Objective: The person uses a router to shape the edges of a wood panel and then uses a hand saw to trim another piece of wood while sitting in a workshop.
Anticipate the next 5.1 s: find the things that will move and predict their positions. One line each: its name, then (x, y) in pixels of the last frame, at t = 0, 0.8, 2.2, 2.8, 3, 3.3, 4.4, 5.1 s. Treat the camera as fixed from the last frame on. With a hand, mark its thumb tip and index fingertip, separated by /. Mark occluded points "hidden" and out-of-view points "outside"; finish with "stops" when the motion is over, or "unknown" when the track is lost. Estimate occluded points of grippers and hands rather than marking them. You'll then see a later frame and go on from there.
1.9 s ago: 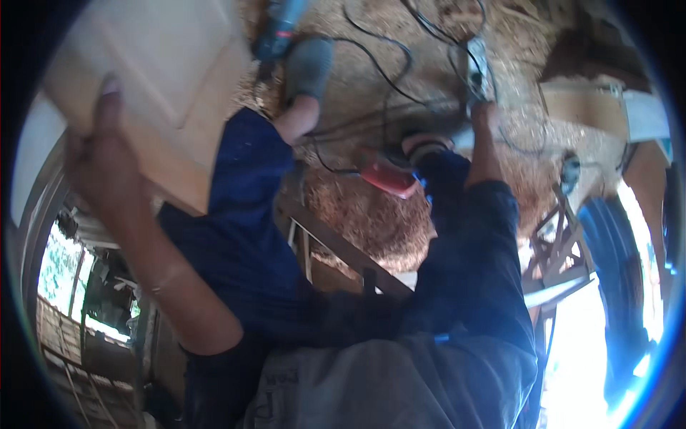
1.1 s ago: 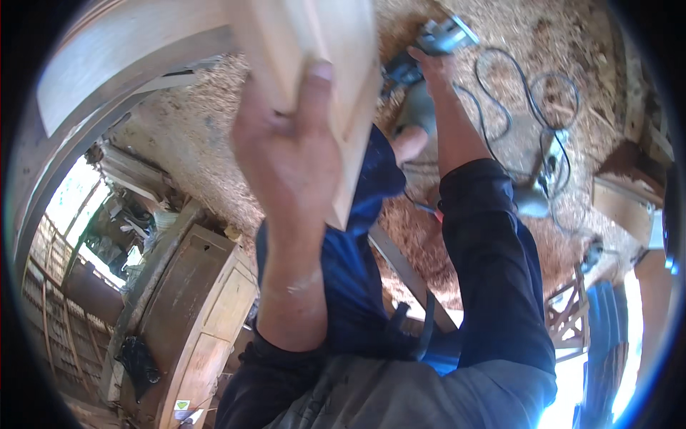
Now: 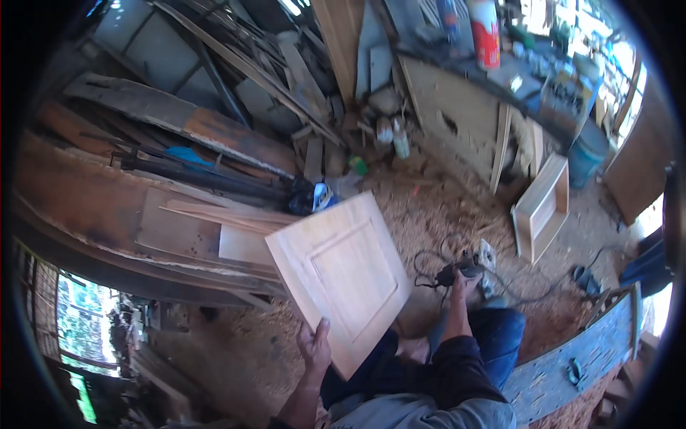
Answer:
light wooden door panel: (343, 279) (373, 303) (381, 279) (355, 296) stops
blue corded trim router: (459, 271) (574, 269) (530, 367) (431, 348) (426, 352) (424, 313) (429, 274) (509, 262)
left hand: (324, 321)/(323, 313) (378, 302)/(374, 301) (403, 282)/(389, 275) (435, 335)/(445, 322) (440, 337)/(449, 321) (435, 308)/(429, 287) (394, 270)/(400, 263) (380, 280)/(378, 256)
right hand: (457, 269)/(475, 265) (557, 273)/(590, 244) (548, 375)/(545, 349) (458, 328)/(456, 323) (453, 336)/(451, 326) (522, 371)/(518, 331) (430, 273)/(446, 246) (485, 282)/(489, 264)

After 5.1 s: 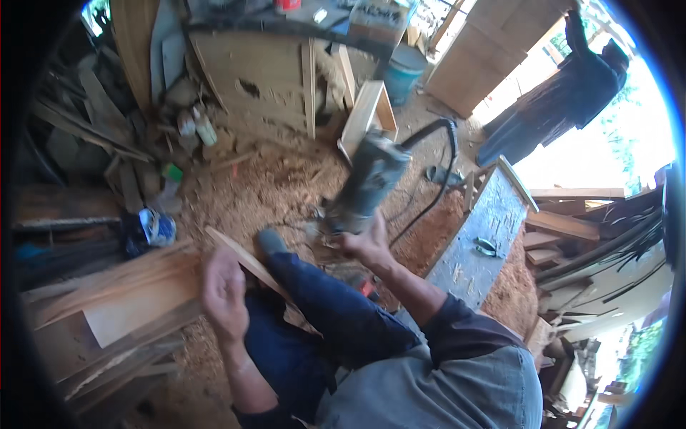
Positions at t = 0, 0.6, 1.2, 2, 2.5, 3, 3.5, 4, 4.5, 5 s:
light wooden door panel: (253, 268) (246, 260) (254, 269) (250, 273) (252, 273) (244, 280) (243, 283) (249, 272) stops
blue corded trim router: (366, 187) (389, 223) (382, 230) (362, 204) stops
left hand: (239, 272)/(223, 247) (259, 265)/(234, 265) (250, 277)/(239, 278) (253, 281)/(242, 283) (257, 276)/(241, 283) (257, 302)/(251, 303) (267, 306)/(252, 297) (281, 300)/(266, 296) (278, 310)/(270, 311) (284, 305)/(266, 309)
right hand: (349, 218)/(343, 201) (382, 219)/(375, 223) (372, 231)/(371, 234) (351, 197)/(347, 200) (363, 241)/(365, 237) (390, 289)/(393, 286) stops

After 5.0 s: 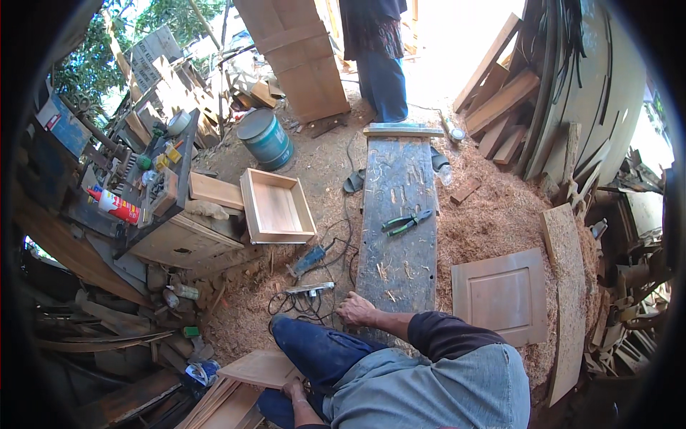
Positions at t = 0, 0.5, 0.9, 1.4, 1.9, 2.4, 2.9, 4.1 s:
light wooden door panel: (262, 369) (243, 358) (279, 377) (265, 385) (271, 382) (263, 390) outside outside
left hand: (297, 376)/(291, 385) (306, 370)/(306, 373) outside outside outside outside outside outside
right hand: (342, 318)/(346, 315) (272, 338)/(261, 330) (284, 342)/(277, 339) (290, 344)/(290, 339) (286, 346)/(276, 341) (282, 377)/(282, 373) outside unknown

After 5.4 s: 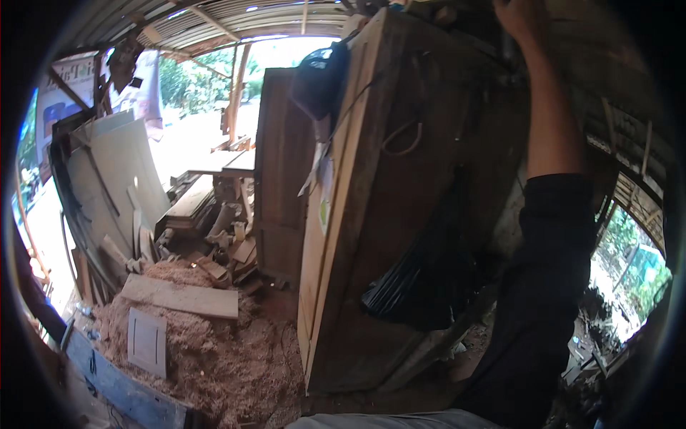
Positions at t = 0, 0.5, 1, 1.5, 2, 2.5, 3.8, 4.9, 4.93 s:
left hand: outside/(254, 428) outside outside outside unknown

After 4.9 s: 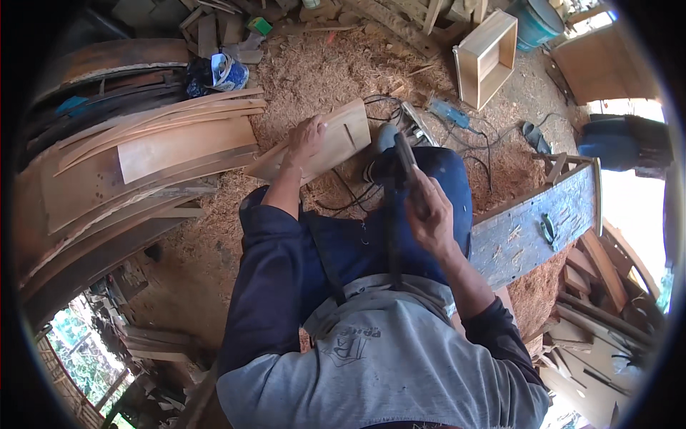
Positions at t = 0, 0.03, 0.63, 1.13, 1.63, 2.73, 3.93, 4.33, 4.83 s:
light wooden door panel: (319, 145) (321, 145) (316, 136) (319, 133) (320, 134) (323, 129) stops
hand saw with wooden handle: (404, 153) (396, 147) (348, 119) (342, 121) (342, 121) (345, 116) (344, 114) (343, 112) (340, 108)
left hand: (324, 127)/(318, 121) (324, 123)/(318, 118) (326, 101)/(323, 106) stops
right hand: (411, 208)/(412, 172) (408, 199)/(408, 163) (361, 154)/(371, 127) (355, 163)/(359, 134) (355, 161)/(361, 135) (358, 151)/(362, 126) (355, 146)/(358, 122) (354, 143)/(359, 120) (352, 138)/(356, 116)

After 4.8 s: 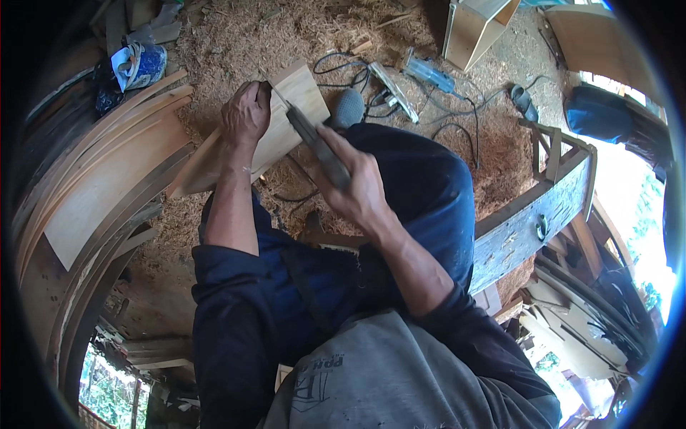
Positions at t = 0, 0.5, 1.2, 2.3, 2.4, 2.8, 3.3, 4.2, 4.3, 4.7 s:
light wooden door panel: (272, 131) (272, 135) (266, 140) stops
hand saw with wooden handle: (293, 113) (283, 99) (310, 136) (294, 129) (291, 130) (281, 139) (285, 135) (272, 132) (275, 139) (265, 132)
left hand: (264, 88)/(260, 93) (264, 84)/(258, 92) (259, 97)/(259, 96) (254, 102)/(252, 101) stops
right hand: (317, 163)/(319, 123) (302, 146)/(306, 111) (339, 195)/(347, 153) (327, 190)/(334, 150) (321, 194)/(326, 155) (313, 197)/(315, 159) (311, 194)/(319, 156) (303, 190)/(309, 151) (308, 196)/(311, 157) (301, 189)/(302, 148)

